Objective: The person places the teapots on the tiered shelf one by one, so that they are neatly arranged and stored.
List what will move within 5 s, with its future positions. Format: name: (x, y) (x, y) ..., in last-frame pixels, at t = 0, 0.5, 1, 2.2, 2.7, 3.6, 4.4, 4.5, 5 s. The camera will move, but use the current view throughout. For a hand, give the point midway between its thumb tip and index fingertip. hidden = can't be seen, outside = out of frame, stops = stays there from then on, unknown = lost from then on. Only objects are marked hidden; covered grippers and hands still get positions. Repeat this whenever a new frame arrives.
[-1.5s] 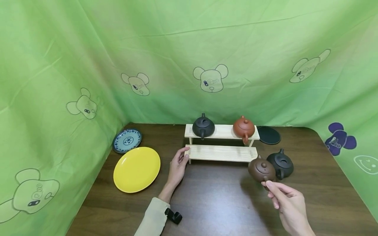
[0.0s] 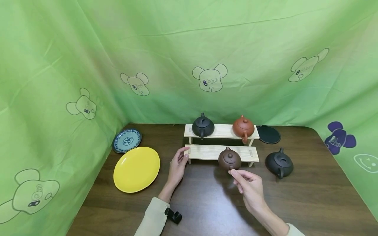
brown clay teapot: (229, 160) (223, 156) (215, 152) (209, 147) stops
right hand: (233, 173) (226, 168) (218, 164) (210, 157) (210, 157) (214, 161) (224, 166) (225, 167) (236, 169)

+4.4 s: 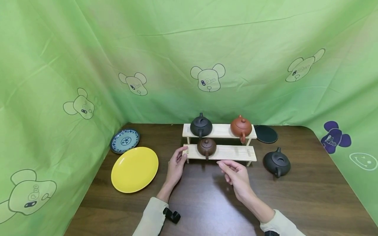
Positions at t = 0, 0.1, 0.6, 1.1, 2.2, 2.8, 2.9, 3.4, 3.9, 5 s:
right hand: (222, 165) (224, 166) (234, 168) (243, 170) (276, 172) (291, 176) (291, 177) (285, 177) (279, 172) (281, 173)

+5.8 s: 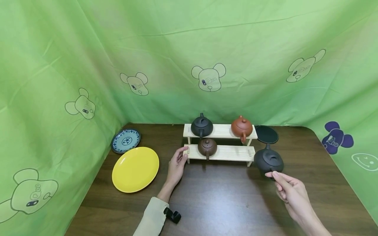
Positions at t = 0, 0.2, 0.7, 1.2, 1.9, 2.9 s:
black clay teapot: (269, 161) (263, 161) (251, 161) (245, 158) (241, 152) hidden
right hand: (274, 176) (268, 177) (256, 176) (249, 171) (243, 165) unknown

